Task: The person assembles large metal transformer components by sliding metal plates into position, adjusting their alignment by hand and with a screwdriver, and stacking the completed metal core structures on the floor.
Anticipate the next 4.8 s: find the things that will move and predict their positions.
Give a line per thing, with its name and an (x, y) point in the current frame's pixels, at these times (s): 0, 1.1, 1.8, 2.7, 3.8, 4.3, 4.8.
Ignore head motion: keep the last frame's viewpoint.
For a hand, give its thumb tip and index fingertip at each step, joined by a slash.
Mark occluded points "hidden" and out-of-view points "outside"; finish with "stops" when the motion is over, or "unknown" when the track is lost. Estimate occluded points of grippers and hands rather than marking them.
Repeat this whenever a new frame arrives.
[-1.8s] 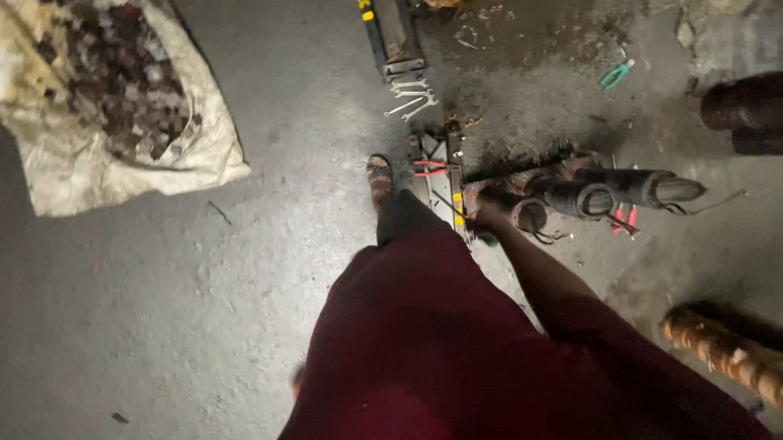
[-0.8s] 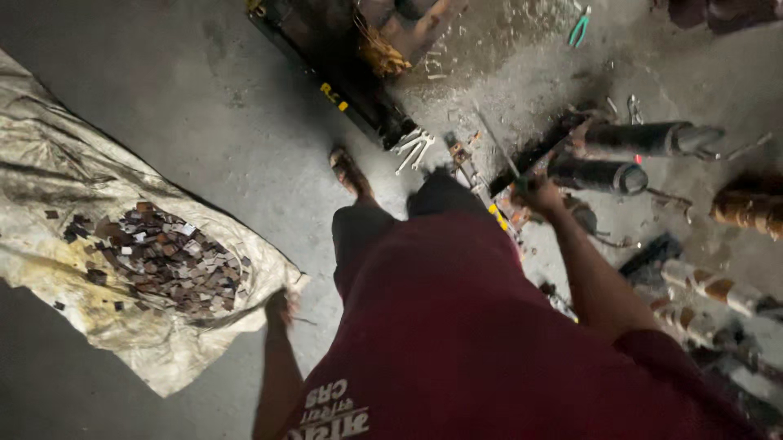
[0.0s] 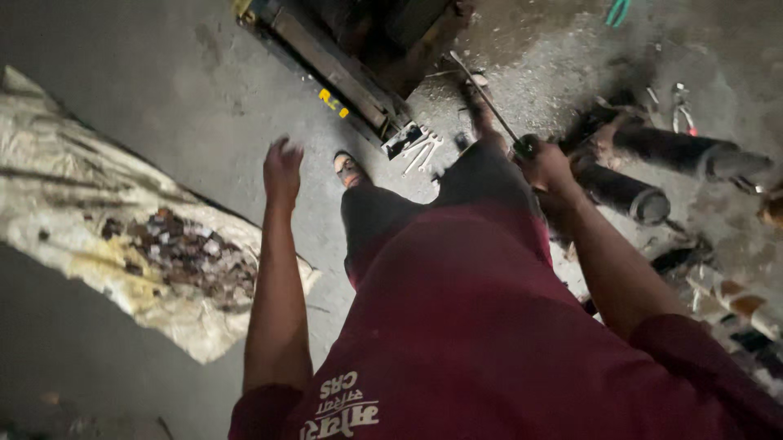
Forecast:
long green-handled screwdriver: (495, 112) (407, 78) (412, 86) (420, 80) (430, 69) (449, 66) (435, 59)
right hand: (514, 160)/(524, 149) (430, 116)/(437, 91) (442, 115)/(448, 102) (451, 114)/(453, 91) (447, 126)/(457, 98) (475, 105)/(477, 84) (503, 87)/(497, 87)

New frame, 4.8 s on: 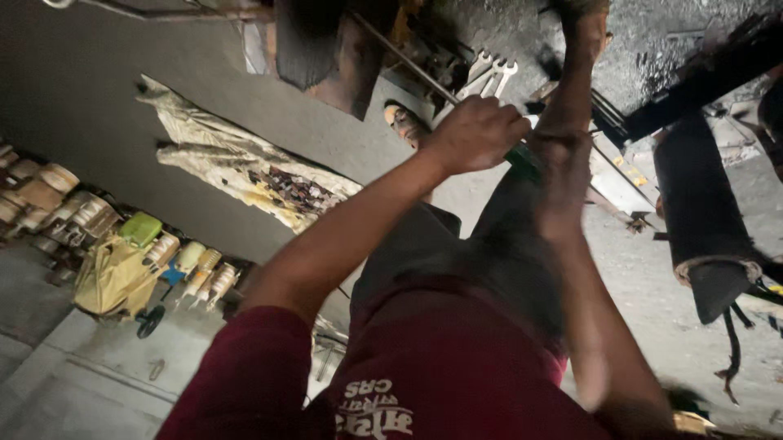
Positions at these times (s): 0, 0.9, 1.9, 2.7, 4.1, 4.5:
long green-handled screwdriver: (443, 90) (449, 96) (423, 83) (416, 99) (440, 85) (443, 88)
left hand: (512, 139)/(518, 129) (508, 128)/(518, 115) (466, 120)/(483, 98) (461, 126)/(465, 122) (494, 114)/(495, 110) (484, 119)/(488, 117)
right hand: (542, 147)/(540, 134) (569, 121)/(558, 101) (488, 111)/(536, 42) (504, 149)/(496, 112) (486, 144)/(493, 119) (483, 139)/(496, 112)

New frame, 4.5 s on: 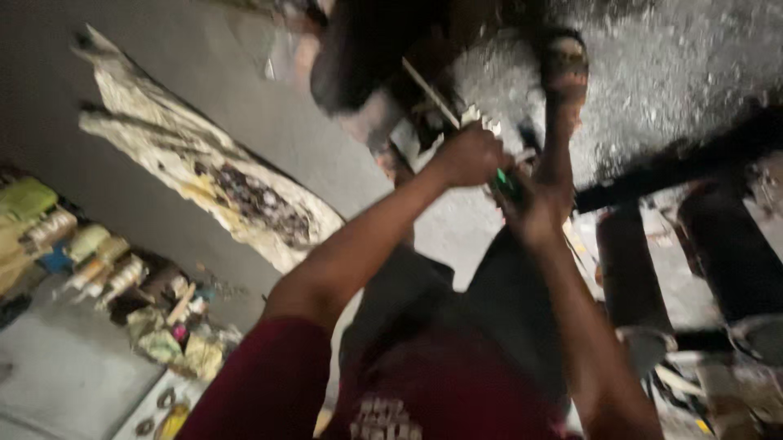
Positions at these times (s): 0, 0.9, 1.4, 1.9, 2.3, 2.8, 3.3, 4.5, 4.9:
long green-handled screwdriver: (460, 126) (369, 109) (213, 114) hidden outside (37, 186) (67, 202) hidden outside
left hand: (492, 163)/(496, 161) (485, 163)/(489, 158) (488, 165)/(504, 165) (487, 151)/(492, 148) (488, 140)/(491, 134) (431, 145)/(405, 108) (427, 79)/outside (428, 64)/outside (428, 64)/outside
right hand: (488, 181)/(502, 158) (480, 188)/(492, 172) (481, 185)/(491, 163) (490, 181)/(502, 155) (488, 166)/(499, 139) (486, 134)/(488, 131) (488, 132)/(491, 123) (489, 173)/(507, 158) (523, 224)/(543, 200)

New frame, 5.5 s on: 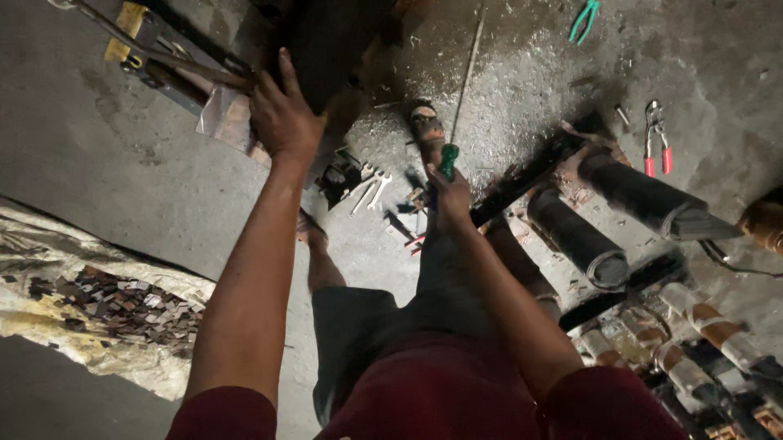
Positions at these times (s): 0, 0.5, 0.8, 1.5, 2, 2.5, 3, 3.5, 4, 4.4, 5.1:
long green-handled screwdriver: (462, 95) (478, 157) (558, 108) stops
left hand: (328, 112)/(278, 51) (333, 115)/(286, 55) (335, 110)/(281, 56) (343, 115)/(304, 56) (338, 97)/(310, 54) (336, 128)/(297, 49) (336, 124)/(312, 66) (332, 125)/(313, 68) stops
right hand: (429, 166)/(433, 170) (474, 169)/(476, 178) (489, 177)/(498, 184) (350, 94)/(347, 90) (342, 99)/(355, 86) (346, 96)/(359, 76) (359, 99)/(371, 84) (358, 104)/(369, 87) (354, 100)/(376, 83) (356, 109)/(383, 88) (342, 105)/(375, 89)

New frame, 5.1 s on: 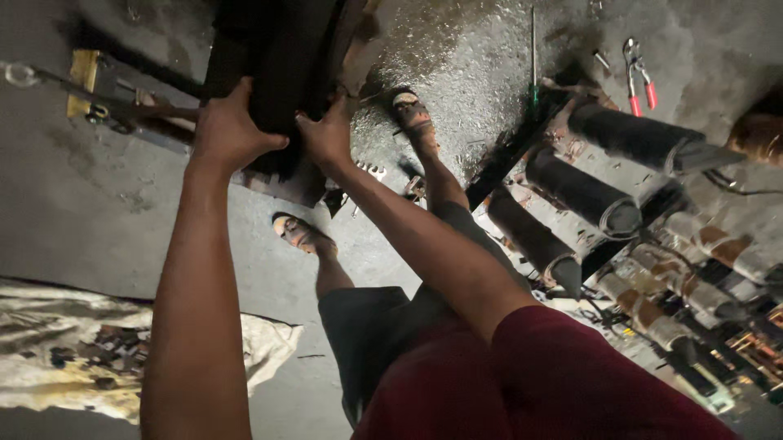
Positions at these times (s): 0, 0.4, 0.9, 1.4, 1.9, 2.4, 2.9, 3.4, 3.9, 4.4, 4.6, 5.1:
thin dark metal core plates: (336, 55) (317, 63) (311, 65) (317, 63) (311, 78) (322, 73) (315, 63) (319, 58) (325, 50) (321, 61) (325, 44) (317, 47)
left hand: (285, 143)/(249, 78) (279, 143)/(249, 80) (279, 144)/(246, 81) (282, 139)/(248, 74) (283, 138)/(239, 71) (325, 159)/(307, 130) (339, 96)/(301, 70) (338, 87)/(303, 57) (339, 99)/(305, 59) (314, 83)/(309, 74) (313, 73)/(317, 74) (310, 79)/(309, 79)
right hand: (297, 112)/(328, 86) (291, 106)/(332, 80) (294, 110)/(320, 95) (296, 105)/(328, 92) (293, 105)/(308, 94) (297, 111)/(312, 94) (289, 125)/(279, 112) (294, 120)/(293, 107) (314, 129)/(301, 125) (321, 150)/(311, 146) (311, 155)/(303, 149) (299, 166)/(292, 157)

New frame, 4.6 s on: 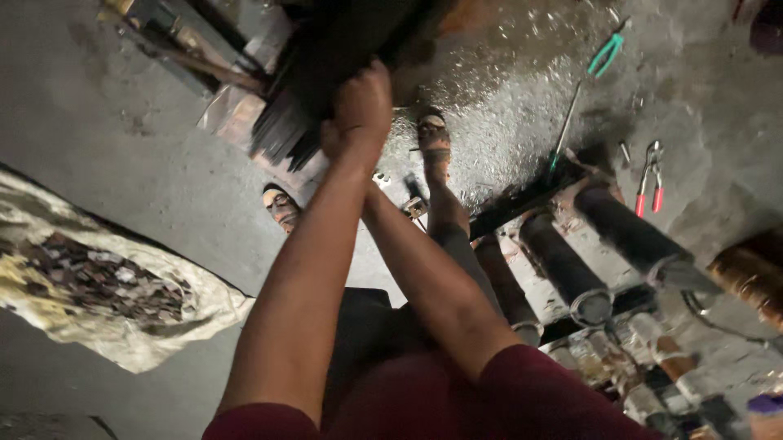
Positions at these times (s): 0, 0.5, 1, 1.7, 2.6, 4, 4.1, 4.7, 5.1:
thin dark metal core plates: (391, 51) (383, 52) (387, 74) (378, 81) (384, 108) (402, 100) (403, 101) (406, 108) (411, 109)
left hand: (374, 74)/(375, 76) (371, 79)/(370, 79) (375, 172)/(368, 147) (331, 157)/(338, 146) (322, 170)/(331, 155) (374, 182)/(354, 173) (370, 178)/(356, 170) (369, 157)/(362, 150) (374, 161)/(373, 161)
right hand: (334, 145)/(327, 136) (319, 151)/(314, 139) (340, 107)/(359, 93) (356, 108)/(349, 109) (342, 143)/(348, 132) (381, 140)/(385, 142) (377, 140)/(378, 139) (379, 134)/(388, 119) (376, 132)/(394, 113)

